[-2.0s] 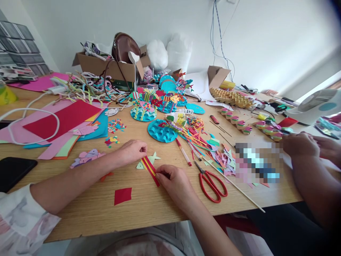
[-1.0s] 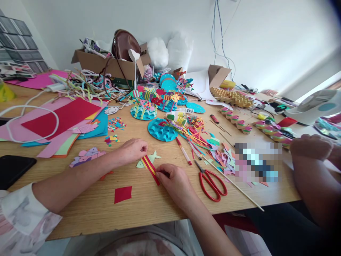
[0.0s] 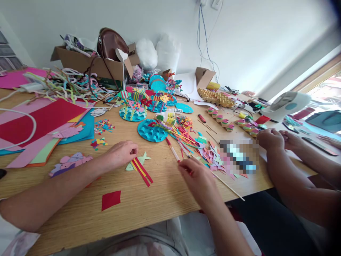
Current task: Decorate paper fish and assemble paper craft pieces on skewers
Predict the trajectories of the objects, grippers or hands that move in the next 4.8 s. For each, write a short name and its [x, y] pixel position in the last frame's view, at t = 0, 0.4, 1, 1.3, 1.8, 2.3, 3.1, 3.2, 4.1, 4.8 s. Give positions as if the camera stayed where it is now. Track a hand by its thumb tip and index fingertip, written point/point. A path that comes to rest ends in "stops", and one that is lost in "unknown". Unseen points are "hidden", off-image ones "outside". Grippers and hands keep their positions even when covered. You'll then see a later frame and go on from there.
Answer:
long wooden skewer: [217, 177] [212, 170] [230, 181] [191, 158] [159, 151] [158, 153] [158, 155] [158, 157] [161, 159] [163, 163]
right hand: [180, 166]/[176, 170] [213, 169]/[212, 173] [221, 162]/[213, 161] [181, 159]/[178, 160] [148, 154]/[145, 161] [147, 155]/[144, 165] [147, 157]/[142, 165] [148, 159]/[143, 165] [149, 161]/[145, 168] [151, 163]/[146, 168]

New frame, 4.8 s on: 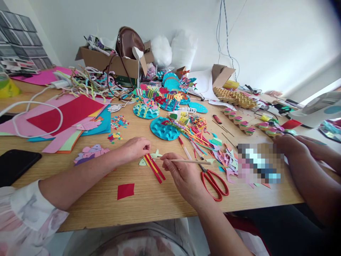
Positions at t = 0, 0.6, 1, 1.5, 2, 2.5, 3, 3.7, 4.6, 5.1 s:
long wooden skewer: [180, 161] [178, 160] [189, 171] [188, 168] [185, 163] [181, 166] [183, 167] [182, 166] [215, 191] [292, 216]
right hand: [165, 160]/[160, 164] [163, 158]/[157, 161] [171, 169]/[165, 172] [170, 167]/[164, 171] [167, 160]/[160, 161] [165, 163]/[158, 165] [167, 165]/[161, 168] [166, 163]/[159, 166] [184, 179]/[176, 177] [248, 188]/[231, 180]

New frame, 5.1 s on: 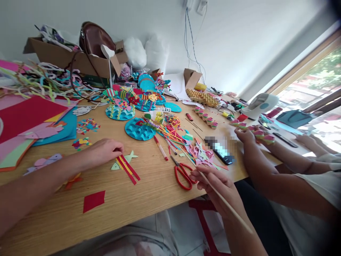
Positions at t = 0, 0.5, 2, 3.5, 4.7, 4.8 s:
long wooden skewer: [212, 187] [203, 168] [203, 176] stops
yellow paper strip: hidden hidden hidden [148, 152] [138, 166] [139, 168]
left hand: [121, 153]/[120, 157] [121, 150]/[120, 153] [115, 144]/[121, 146] [141, 140]/[139, 136] [143, 169]/[136, 173] [144, 170]/[137, 174]
right hand: [206, 173]/[195, 169] [203, 168]/[200, 170] [175, 137]/[175, 138] [148, 156]/[151, 160] [150, 158]/[144, 154] [146, 160]/[142, 159]

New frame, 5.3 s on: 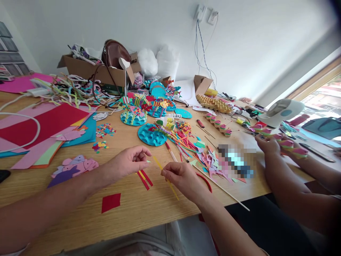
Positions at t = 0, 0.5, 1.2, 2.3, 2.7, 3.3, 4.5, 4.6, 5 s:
long wooden skewer: [220, 187] [220, 187] [220, 187] [220, 187] [220, 187] [220, 187] [224, 177] [223, 177] [218, 185]
yellow paper strip: [165, 176] [157, 172] [146, 171] [145, 173] stops
left hand: [152, 164]/[150, 157] [148, 157]/[144, 159] [138, 156]/[136, 158] [137, 157]/[135, 160] [136, 157]/[137, 156] [136, 157]/[136, 159] stops
right hand: [162, 172]/[161, 179] [155, 174]/[154, 172] [150, 175]/[145, 175] [149, 174]/[143, 176] [149, 175]/[144, 176] [149, 175]/[144, 177] [225, 179]/[225, 181] [224, 179]/[222, 177] [207, 174]/[205, 165]

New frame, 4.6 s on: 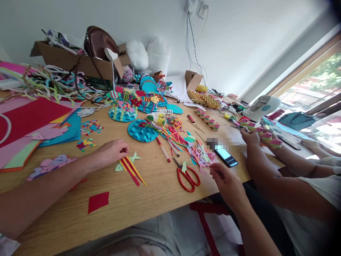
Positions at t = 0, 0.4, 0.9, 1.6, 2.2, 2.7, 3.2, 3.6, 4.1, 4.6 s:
long wooden skewer: [210, 169] [204, 176] [155, 148] [147, 152] [148, 151] [154, 161] [146, 156] [151, 160] [153, 159] [150, 159]
right hand: [211, 170]/[210, 169] [194, 166]/[193, 158] [144, 152]/[140, 157] [141, 154]/[137, 160] [141, 153]/[137, 160] [146, 162]/[142, 172] [139, 157]/[134, 163] [144, 162]/[139, 169] [145, 160]/[140, 166] [143, 160]/[139, 170]

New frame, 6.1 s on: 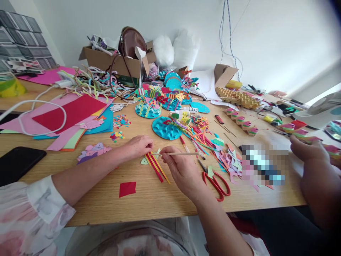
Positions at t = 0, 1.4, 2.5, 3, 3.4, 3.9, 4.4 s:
long wooden skewer: [175, 154] [182, 157] [186, 156] [194, 151] [185, 152] [187, 154] [188, 182]
right hand: [163, 153]/[157, 158] [171, 156]/[166, 162] [172, 157]/[167, 164] [176, 154]/[172, 161] [173, 151]/[168, 158] [174, 153]/[169, 158] [180, 174]/[171, 173]

